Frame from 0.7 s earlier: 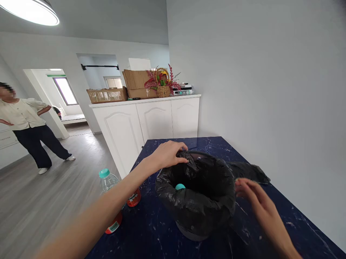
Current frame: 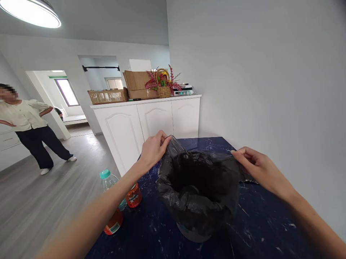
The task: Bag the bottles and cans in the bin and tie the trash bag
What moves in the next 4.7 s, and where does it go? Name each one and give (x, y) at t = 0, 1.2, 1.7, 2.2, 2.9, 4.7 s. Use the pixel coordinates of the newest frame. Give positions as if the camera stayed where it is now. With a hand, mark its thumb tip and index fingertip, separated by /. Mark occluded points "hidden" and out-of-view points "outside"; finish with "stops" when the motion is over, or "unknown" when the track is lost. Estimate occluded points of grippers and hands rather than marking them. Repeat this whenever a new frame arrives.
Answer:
clear plastic bottle with teal cap: (111, 187) (111, 187) (169, 184) (209, 182) (202, 192) (202, 192)
orange soda can: (113, 222) (113, 222) (113, 222) (113, 222) (113, 222) (116, 199)
black trash bag: (198, 187) (204, 194) stops
left hand: (171, 137)/(167, 142) (114, 179)/(113, 175) unknown
right hand: (232, 152)/(239, 164) (247, 213)/(249, 221) (245, 216)/(244, 219) (244, 216)/(243, 219) (243, 218)/(243, 220) (244, 216)/(244, 222)

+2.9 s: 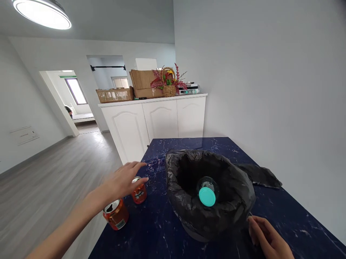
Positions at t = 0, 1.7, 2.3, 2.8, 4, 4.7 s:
clear plastic bottle with teal cap: (208, 191) (208, 191) (208, 191) (208, 191) (208, 191) (203, 180)
orange soda can: (116, 214) (123, 194) (207, 162) (203, 166) (203, 166) hidden
black trash bag: (209, 193) (209, 193) (209, 193) (209, 193) (206, 166) (206, 161)
left hand: (148, 177)/(147, 167) (123, 195)/(123, 180) (207, 162)/(203, 148) (170, 153)/(169, 152) (180, 121)/(178, 121) (195, 106)/(190, 110)
right hand: (250, 219)/(249, 221) (250, 218)/(250, 224) (248, 219)/(246, 221) (248, 215)/(245, 224) (244, 122)/(257, 126) (238, 126)/(246, 130)

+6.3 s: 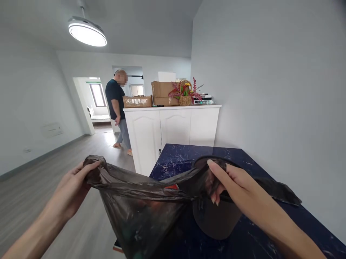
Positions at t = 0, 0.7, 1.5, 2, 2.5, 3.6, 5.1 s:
black trash bag: (149, 207) (173, 234) (164, 224) (169, 230) (171, 230) (181, 231) (175, 232)
left hand: (104, 165)/(101, 162) (110, 182)/(107, 185) (159, 191)/(151, 203) (151, 232)/(159, 192) (146, 200)/(154, 195) (147, 190)/(142, 200) (180, 214)/(174, 224)
right hand: (206, 164)/(211, 192) (258, 208)/(236, 231) (144, 229)/(146, 205) (154, 213)/(145, 209) (209, 209)/(200, 205) outside/(216, 219) (172, 214)/(175, 231)

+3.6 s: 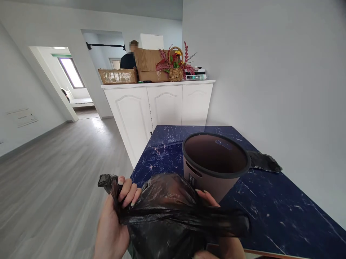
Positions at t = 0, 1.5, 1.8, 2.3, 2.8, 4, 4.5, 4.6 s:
black trash bag: (168, 216) (161, 216) (161, 218) (163, 211) (159, 212) (164, 216) (169, 217) (169, 217)
left hand: (125, 177)/(120, 189) (166, 198)/(160, 207) (155, 189)/(154, 186) (154, 209)/(162, 199) (163, 228)/(135, 181) (164, 221)/(153, 206) (159, 210)/(161, 220) (161, 211)/(163, 216)
right hand: (196, 245)/(206, 197) (157, 199)/(162, 215) (171, 184)/(167, 201) (141, 250)/(144, 190) (158, 189)/(158, 191) (169, 179)/(157, 189) (168, 182)/(162, 185) (168, 183)/(162, 185)

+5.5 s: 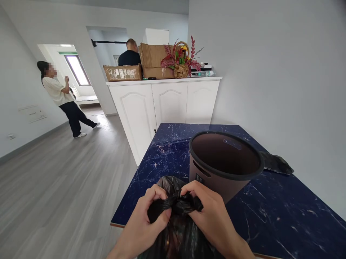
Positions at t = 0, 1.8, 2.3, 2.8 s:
black trash bag: (174, 219) (164, 220) (245, 216) (334, 212)
left hand: (168, 206)/(164, 206) (144, 194)/(152, 199) (137, 183)/(145, 187) (168, 183)/(166, 187)
right hand: (188, 201)/(182, 202) (176, 213)/(173, 214) unknown

